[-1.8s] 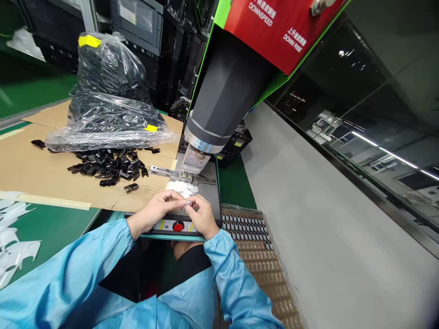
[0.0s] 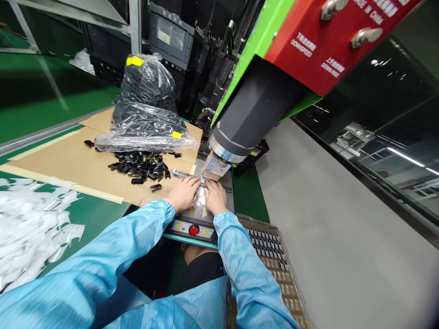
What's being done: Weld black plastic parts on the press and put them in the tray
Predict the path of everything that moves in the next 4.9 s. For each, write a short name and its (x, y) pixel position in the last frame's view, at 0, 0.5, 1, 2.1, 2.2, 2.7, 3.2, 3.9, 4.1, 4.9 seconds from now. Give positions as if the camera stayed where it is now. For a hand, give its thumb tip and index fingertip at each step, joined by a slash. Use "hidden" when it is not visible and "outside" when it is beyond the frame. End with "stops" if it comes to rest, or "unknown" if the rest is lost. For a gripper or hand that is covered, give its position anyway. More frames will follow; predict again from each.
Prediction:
black plastic shell: (156, 187) (153, 187) (207, 187) (206, 183) stops
black plastic shell: hidden (138, 180) (154, 188) (202, 182) (202, 184) (203, 180) stops
left hand: (197, 192)/(202, 184) (138, 184)/(136, 179) (155, 190)/(153, 192) (203, 186)/(203, 181) (201, 188)/(202, 178) (159, 220)/(172, 200) (165, 221)/(172, 199) (182, 207)/(180, 191) (197, 205)/(195, 187) (200, 199)/(200, 180)
right hand: (205, 189)/(204, 181) (158, 189)/(155, 186) (207, 191)/(204, 186) (205, 189)/(206, 180) (207, 191)/(210, 181) (226, 237)/(228, 217) (212, 223)/(211, 214) (206, 207)/(206, 201) (207, 203)/(210, 192) (204, 197)/(210, 185)

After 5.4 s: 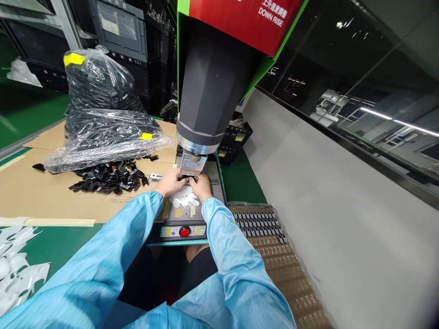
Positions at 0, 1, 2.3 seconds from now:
black plastic shell: (193, 178) (189, 226) (192, 231)
black plastic shell: (183, 177) (182, 226) (179, 233)
left hand: (190, 179)/(188, 176) (182, 233)/(182, 223) (177, 232)/(183, 226)
right hand: (191, 178)/(191, 176) (187, 233)/(188, 220) (194, 230)/(193, 218)

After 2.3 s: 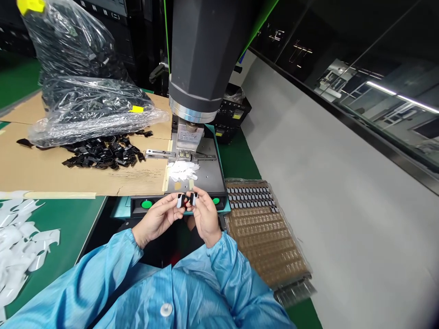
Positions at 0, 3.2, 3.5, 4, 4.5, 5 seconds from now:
small white plastic insert: hidden hidden hidden (192, 179) (178, 165) hidden
small white plastic insert: hidden hidden hidden (199, 179) (197, 165) hidden
left hand: (179, 200)/(184, 196) (143, 195)/(138, 186) (181, 187)/(178, 184) (191, 182)/(193, 176) (178, 164)/(179, 164) (184, 158)/(186, 158)
right hand: (195, 198)/(193, 188) (233, 186)/(231, 184) (192, 181)/(193, 177) (201, 181)/(199, 182) (199, 166)/(196, 168) (188, 157)/(187, 154)

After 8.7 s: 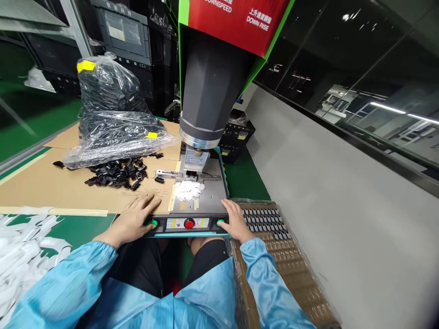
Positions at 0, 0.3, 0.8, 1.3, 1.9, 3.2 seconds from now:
black plastic shell: (194, 174) hidden hidden hidden hidden (194, 202)
black plastic shell: (189, 173) hidden hidden hidden hidden (185, 203)
black plastic shell: (159, 180) (159, 180) (158, 181) (143, 185) stops
left hand: (152, 222)/(159, 200) (156, 213)/(160, 198) (159, 185)/(160, 185) (141, 189)/(141, 185) (133, 183)/(128, 185) (186, 210)/(184, 201)
right hand: (221, 220)/(220, 200) (221, 219)/(220, 201) (217, 212)/(218, 199) (217, 211)/(218, 199) (217, 211)/(219, 199) (191, 207)/(193, 198)

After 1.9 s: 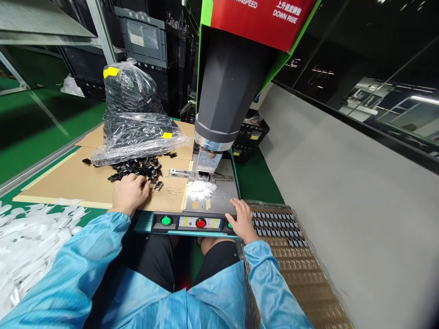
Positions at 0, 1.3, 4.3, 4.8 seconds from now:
black plastic shell: hidden (206, 203) (297, 249) hidden
black plastic shell: hidden (198, 204) hidden (281, 246)
left hand: (149, 182)/(145, 184) (199, 210)/(196, 201) unknown
right hand: (229, 214)/(231, 201) (204, 208)/(206, 199) (287, 252)/(290, 247) (279, 248)/(280, 242)

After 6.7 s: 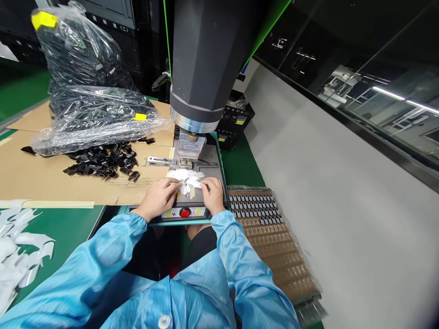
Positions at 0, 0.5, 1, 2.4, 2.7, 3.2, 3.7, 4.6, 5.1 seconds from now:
black plastic shell: (134, 175) (134, 175) (134, 175) (134, 175) (134, 175) (134, 174) (141, 176) (190, 161) (190, 162)
small white plastic insert: (202, 185) (208, 188) (209, 190) hidden hidden hidden hidden hidden hidden
left hand: (175, 192)/(183, 185) (186, 191)/(191, 186) (206, 191)/(206, 192) (185, 170)/(186, 161) (176, 169)/(178, 161) (126, 173)/(130, 169) (136, 176)/(136, 176) (186, 166)/(184, 163) (156, 202)/(158, 179)
right hand: (204, 184)/(200, 183) (213, 190)/(208, 184) (209, 191)/(208, 191) (187, 171)/(186, 159) (186, 172)/(186, 160) (139, 176)/(133, 174) (145, 180)/(144, 178) (190, 167)/(189, 163) (215, 201)/(216, 184)

